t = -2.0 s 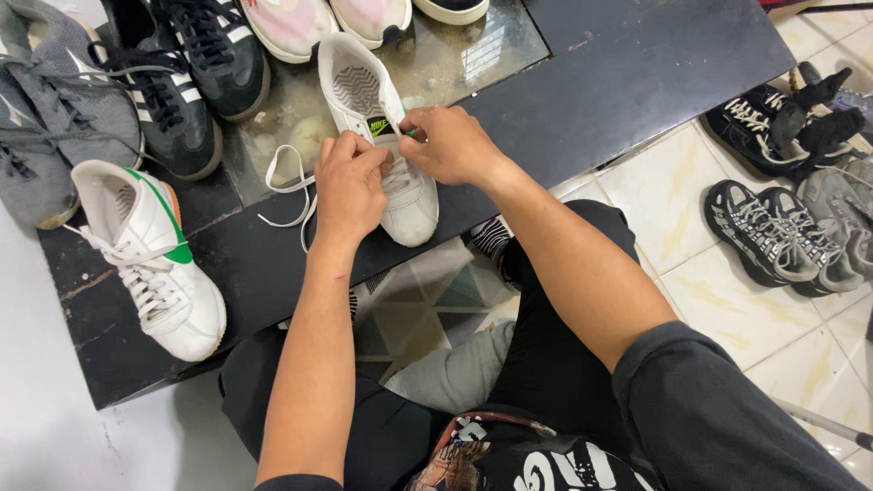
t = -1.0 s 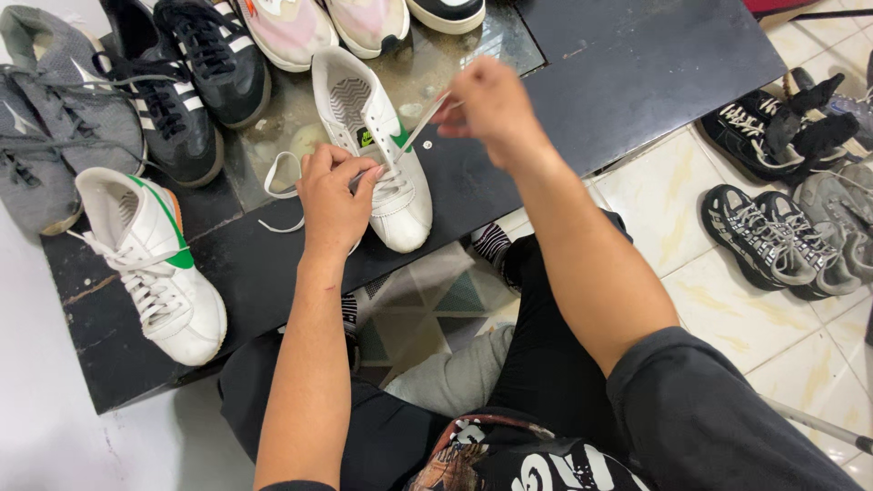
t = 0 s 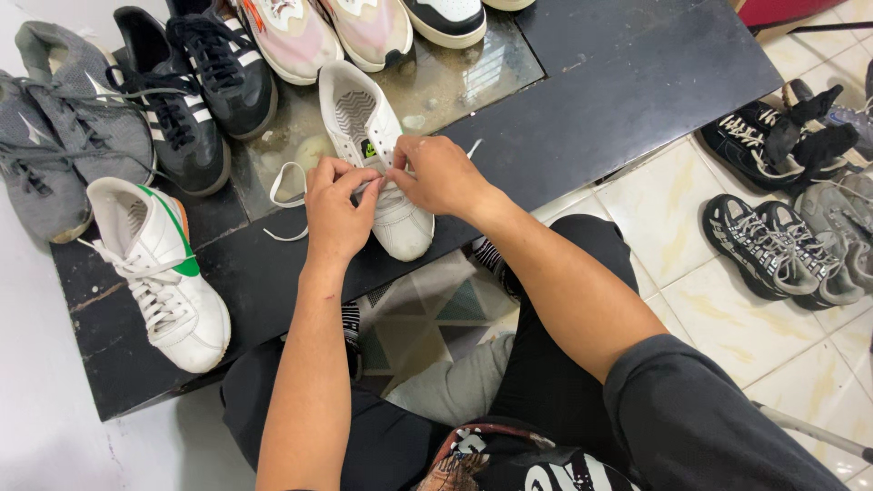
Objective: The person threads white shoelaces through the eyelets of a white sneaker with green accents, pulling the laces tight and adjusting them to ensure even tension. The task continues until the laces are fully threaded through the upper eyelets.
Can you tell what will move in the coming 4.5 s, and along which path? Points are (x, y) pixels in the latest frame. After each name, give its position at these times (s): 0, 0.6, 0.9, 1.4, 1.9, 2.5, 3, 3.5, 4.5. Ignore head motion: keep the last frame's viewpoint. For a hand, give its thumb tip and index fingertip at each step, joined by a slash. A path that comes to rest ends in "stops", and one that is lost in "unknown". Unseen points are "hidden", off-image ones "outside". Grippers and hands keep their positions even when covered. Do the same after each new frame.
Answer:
white shoelace: (389, 191) (401, 168) (397, 171) (390, 190) (397, 175) (398, 170) (388, 189) (391, 187) (379, 169)
left hand: (381, 183)/(376, 175) (381, 184)/(377, 179) (381, 183)/(377, 178) (379, 186)/(377, 177) (382, 185)/(377, 178) (367, 200)/(374, 168) (358, 195)/(353, 148) (356, 195)/(351, 166) (362, 172)/(354, 160)
right hand: (393, 174)/(404, 167) (495, 56)/(498, 63) (454, 102)/(464, 78) (395, 176)/(405, 170) (431, 143)/(433, 139) (460, 118)/(466, 105) (404, 170)/(410, 166) (421, 161)/(429, 160) (398, 145)/(385, 145)

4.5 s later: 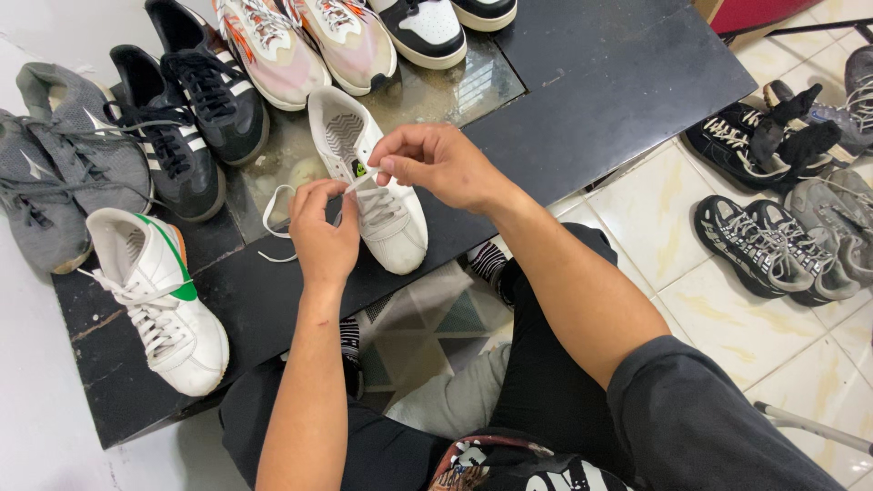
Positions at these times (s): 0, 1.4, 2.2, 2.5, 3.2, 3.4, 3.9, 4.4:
white shoelace: (370, 188) (380, 185) (384, 202) (384, 210) (363, 213) (363, 213) (359, 212) (346, 200)
left hand: (353, 192)/(345, 181) (364, 206)/(359, 190) (365, 193)/(342, 200) (355, 197)/(347, 205) (346, 198)/(352, 203) (349, 200)/(354, 203) (337, 193)/(341, 200) (301, 189)/(305, 194)
right hand: (386, 165)/(373, 166) (405, 151)/(382, 145) (378, 158)/(373, 160) (378, 174)/(379, 171) (366, 194)/(371, 188) (368, 195)/(372, 192) (366, 199)/(367, 195) (375, 203)/(379, 199)

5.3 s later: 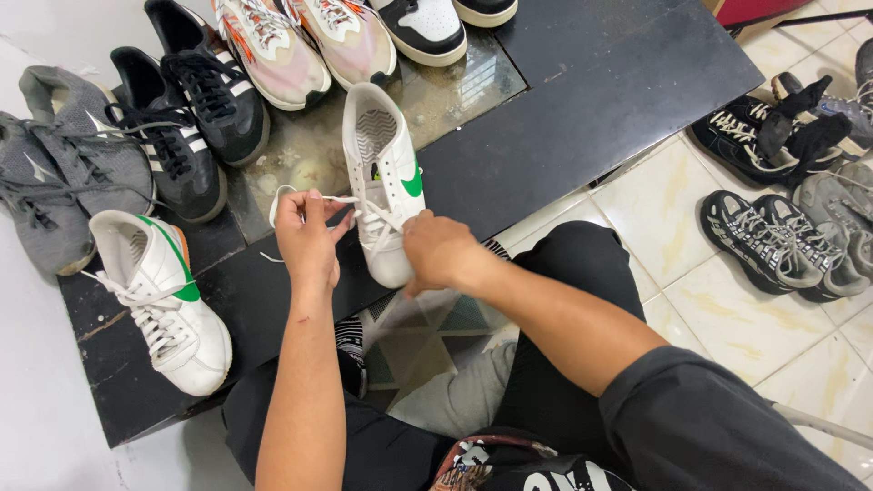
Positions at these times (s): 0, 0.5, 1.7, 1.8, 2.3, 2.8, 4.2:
white shoelace: (359, 205) (345, 199) (348, 185) (353, 195) (363, 190) (345, 191) (355, 196)
left hand: (314, 192)/(319, 199) (302, 190)/(306, 197) (297, 192)/(302, 195) (304, 191)/(309, 195) (296, 184)/(302, 188) (174, 207)/(169, 213) (257, 191)/(239, 184)
right hand: (404, 292)/(420, 243) (371, 271)/(396, 226) (368, 238)/(377, 224) (362, 240)/(377, 225) (398, 176)/(414, 179) (421, 187)/(435, 184) (416, 180)/(388, 168)

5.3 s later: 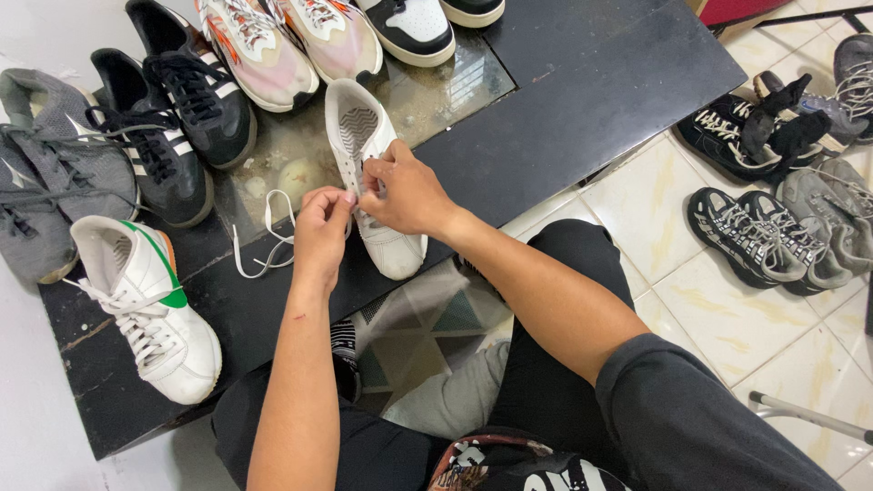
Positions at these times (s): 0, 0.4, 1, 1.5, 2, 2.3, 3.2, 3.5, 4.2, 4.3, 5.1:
white shoelace: (355, 205) (355, 206) (354, 205) (353, 203) (357, 199) (356, 197) (363, 195) (385, 189) (377, 184) (378, 195) (375, 192)
left hand: (350, 195)/(354, 202) (346, 204)/(343, 197) (336, 186)/(345, 189) (356, 196)/(349, 197) (331, 199)/(323, 201) (315, 197)/(308, 197) (355, 207)/(358, 185) (377, 199)/(377, 191) (372, 200)/(358, 167) (377, 203)/(366, 178) (358, 236)/(362, 230)
right hand: (366, 197)/(374, 190) (367, 200)/(372, 191) (364, 197)/(363, 186) (369, 194)/(383, 187) (375, 189)/(377, 181) (393, 174)/(377, 166) (377, 169)/(366, 165) (393, 140)/(384, 141) (409, 123)/(396, 120) (376, 158)/(365, 156) (405, 121)/(391, 126)

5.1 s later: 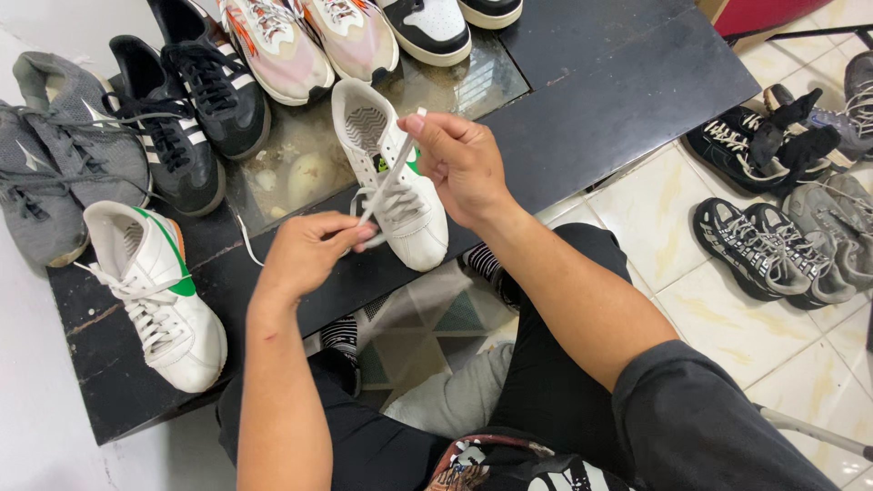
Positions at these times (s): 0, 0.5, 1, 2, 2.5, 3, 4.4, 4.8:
white shoelace: (385, 191) (365, 191) (358, 181) (364, 210) (364, 193) (391, 201) (401, 200) (400, 203)
left hand: (365, 235)/(369, 229) (324, 244)/(317, 250) (274, 204)/(263, 222) (359, 202)/(363, 197) (354, 198)/(359, 196) (381, 194)/(380, 184) (384, 190)/(390, 182) (382, 194)/(387, 185)
right hand: (418, 122)/(403, 126) (466, 76)/(450, 75) (486, 60)/(476, 63) (362, 196)/(362, 190) (377, 178)/(378, 172) (392, 186)/(403, 160) (401, 160)/(401, 161) (398, 164)/(396, 168)

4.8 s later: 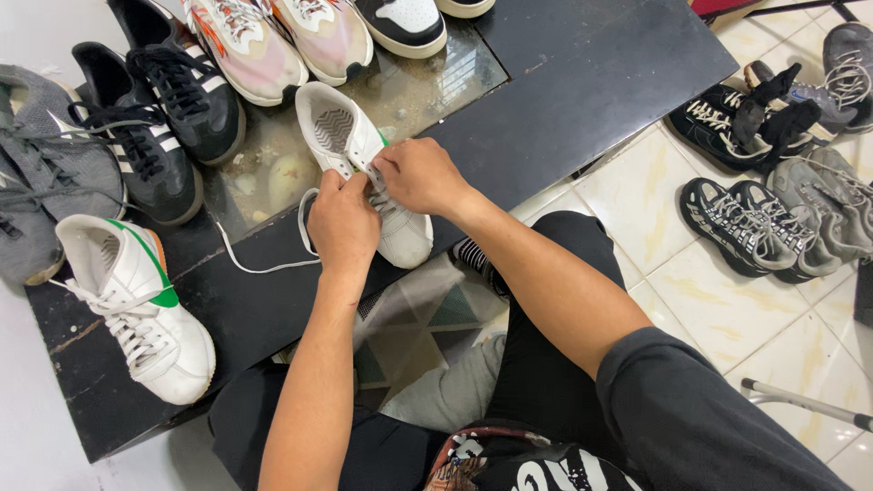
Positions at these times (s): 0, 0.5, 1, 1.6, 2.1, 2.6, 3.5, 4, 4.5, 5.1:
white shoelace: (382, 200) (380, 201) (380, 200) (378, 196) (379, 199) (386, 185) (383, 199) (387, 180) (384, 199) (390, 177)
right hand: (378, 160)/(377, 164) (381, 178)/(386, 166) (381, 175)/(388, 169) (391, 164)/(395, 161) (379, 180)/(383, 175) (435, 133)/(437, 131) (384, 180)/(389, 172) (471, 108)/(474, 100) (386, 178)/(383, 162) (470, 113)/(475, 108)

